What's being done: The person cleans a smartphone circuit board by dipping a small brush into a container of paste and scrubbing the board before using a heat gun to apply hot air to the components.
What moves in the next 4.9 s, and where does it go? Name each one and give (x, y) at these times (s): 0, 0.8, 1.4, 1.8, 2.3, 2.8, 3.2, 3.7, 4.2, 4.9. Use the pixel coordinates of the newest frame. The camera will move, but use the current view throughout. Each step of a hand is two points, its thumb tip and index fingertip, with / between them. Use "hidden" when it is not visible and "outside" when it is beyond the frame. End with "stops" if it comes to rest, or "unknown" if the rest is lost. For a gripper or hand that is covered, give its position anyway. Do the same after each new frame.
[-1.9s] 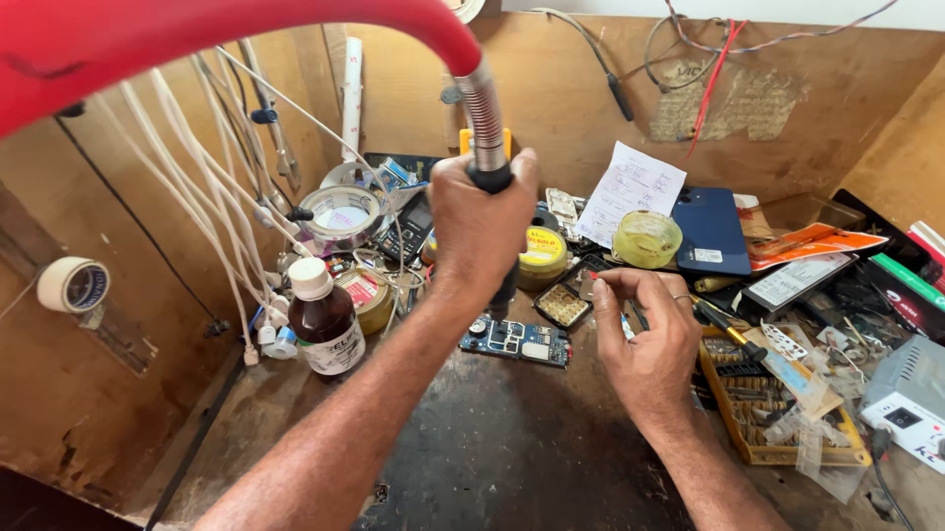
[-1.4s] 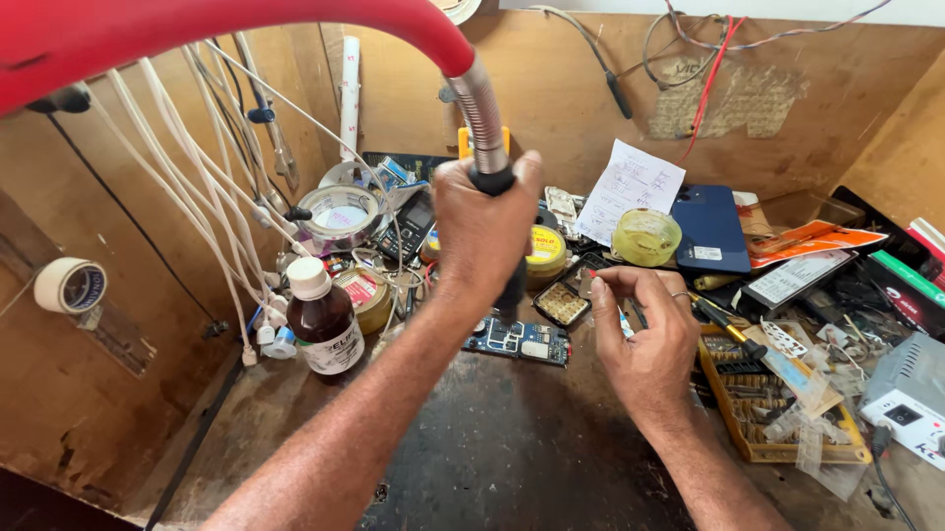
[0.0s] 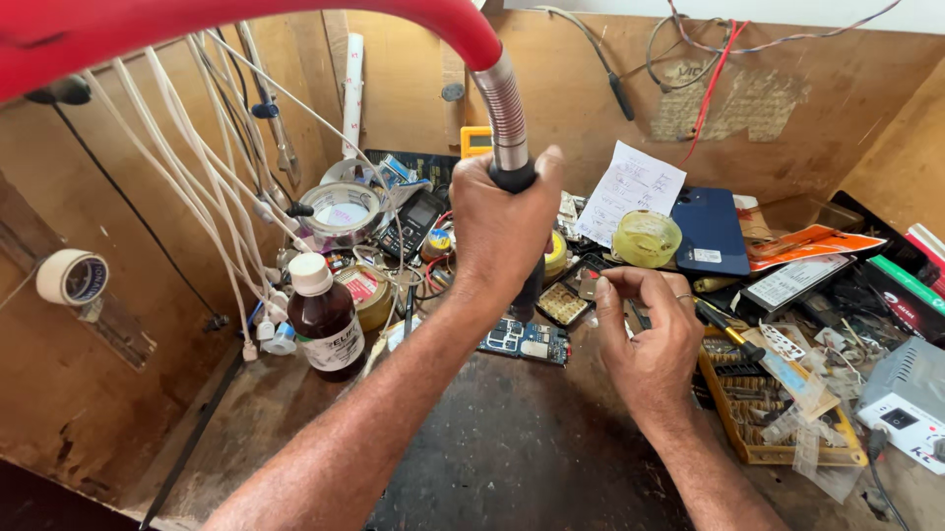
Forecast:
hot air gun with black handle and red hose: (512, 177) (507, 174) (478, 183) (480, 180) (490, 178) (483, 174) (482, 177) (508, 178) (507, 172) (506, 171)
left hand: (553, 150)/(545, 203) (549, 148)/(541, 201) (518, 157)/(515, 206) (520, 156)/(517, 206) (528, 147)/(522, 197) (523, 154)/(520, 202) (524, 156)/(521, 202) (546, 154)/(542, 202) stops

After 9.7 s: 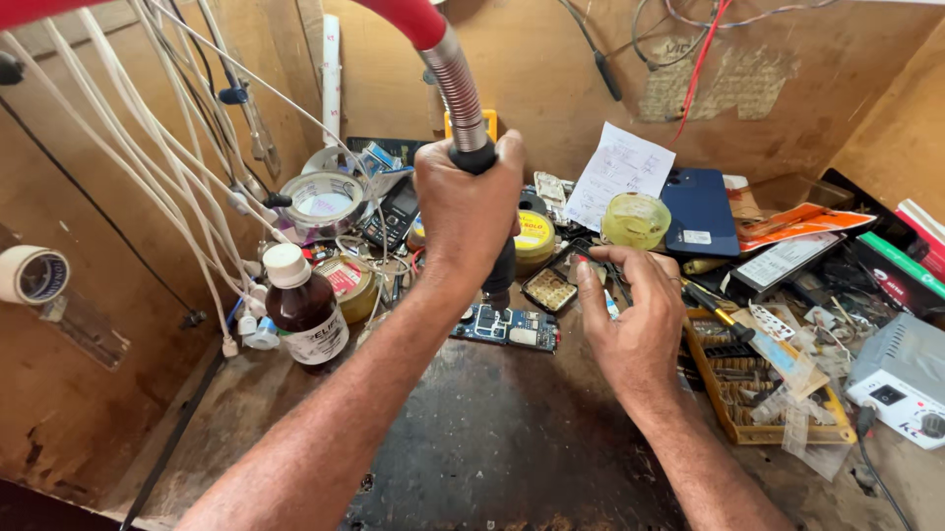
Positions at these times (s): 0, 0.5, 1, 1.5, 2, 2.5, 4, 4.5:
hot air gun with black handle and red hose: (472, 156) (479, 160) (492, 154) (480, 155) stops

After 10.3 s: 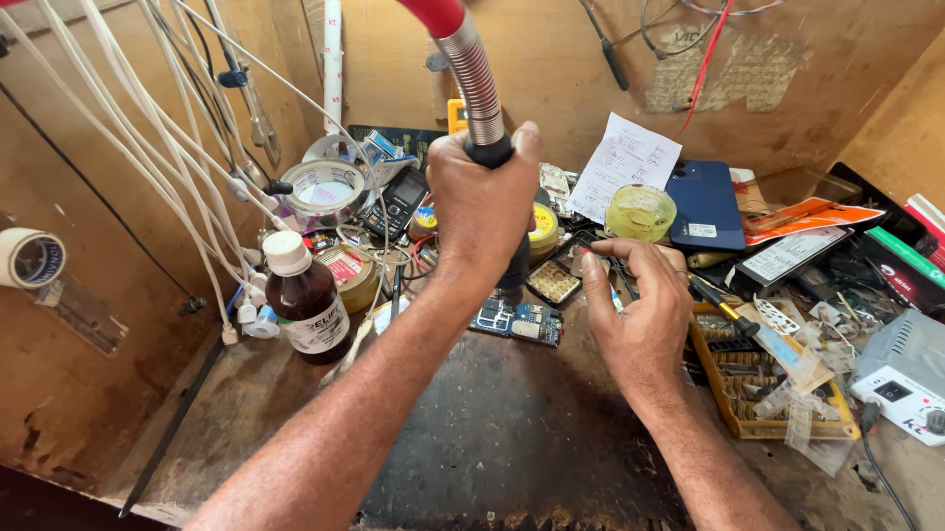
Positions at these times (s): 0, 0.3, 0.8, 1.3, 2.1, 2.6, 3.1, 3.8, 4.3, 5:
hot air gun with black handle and red hose: (489, 150) (474, 147) (482, 146) (483, 140) (484, 145) (478, 141) (475, 149) (472, 132) (447, 120) (412, 84)
left hand: (529, 125)/(524, 177) (517, 119)/(516, 172) (526, 119)/(522, 172) (525, 114)/(524, 167) (525, 119)/(520, 170) (518, 112)/(517, 166) (517, 122)/(513, 171) (514, 105)/(516, 155) (494, 84)/(493, 146) (465, 45)/(461, 114)
right hand: (588, 259)/(599, 252) (587, 260)/(599, 253) (586, 259)/(599, 252) (587, 261)/(598, 253) (588, 260)/(599, 252) (587, 262)/(598, 253) (588, 260)/(599, 252) (586, 262)/(597, 254) (564, 279)/(574, 273) (529, 341)/(532, 305)

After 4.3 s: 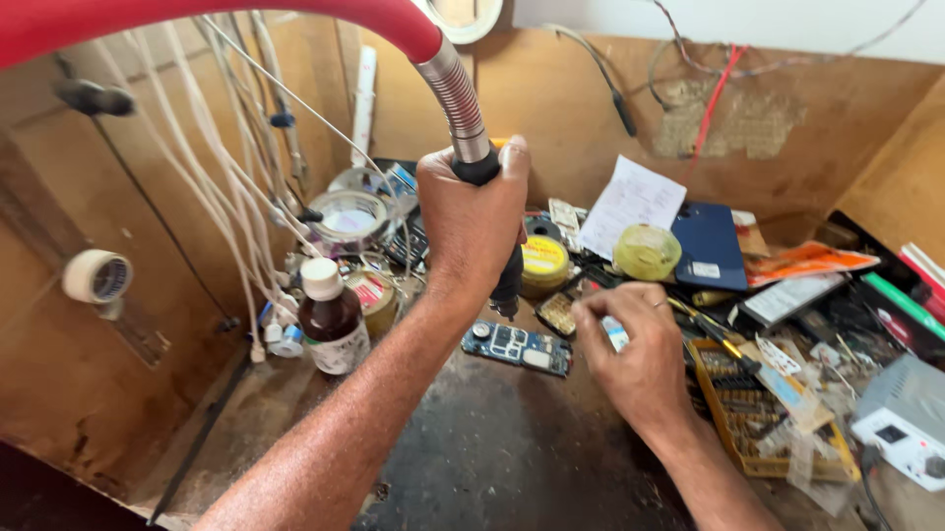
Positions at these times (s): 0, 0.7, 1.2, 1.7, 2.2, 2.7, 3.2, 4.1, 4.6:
hot air gun with black handle and red hose: (475, 167) (448, 136) (428, 118) (424, 118) (435, 135) (480, 172) (510, 189) (504, 180) (501, 184)
blue smartphone circuit board: (517, 348) (511, 344) (525, 316) (523, 321) (508, 338) (518, 341) stops
left hand: (520, 137)/(516, 191) (496, 105)/(490, 164) (472, 85)/(472, 147) (469, 85)/(472, 147) (478, 103)/(478, 165) (525, 141)/(515, 198) (553, 164)/(543, 215) (544, 153)/(527, 202) (538, 164)/(530, 210)
right hand: (576, 313)/(586, 308) (541, 372)/(545, 337) (560, 321)/(561, 310) (561, 328)/(560, 314) (552, 371)/(544, 353) (584, 300)/(583, 284) (596, 292)/(606, 276) (597, 295)/(606, 284) (598, 296)/(607, 285)

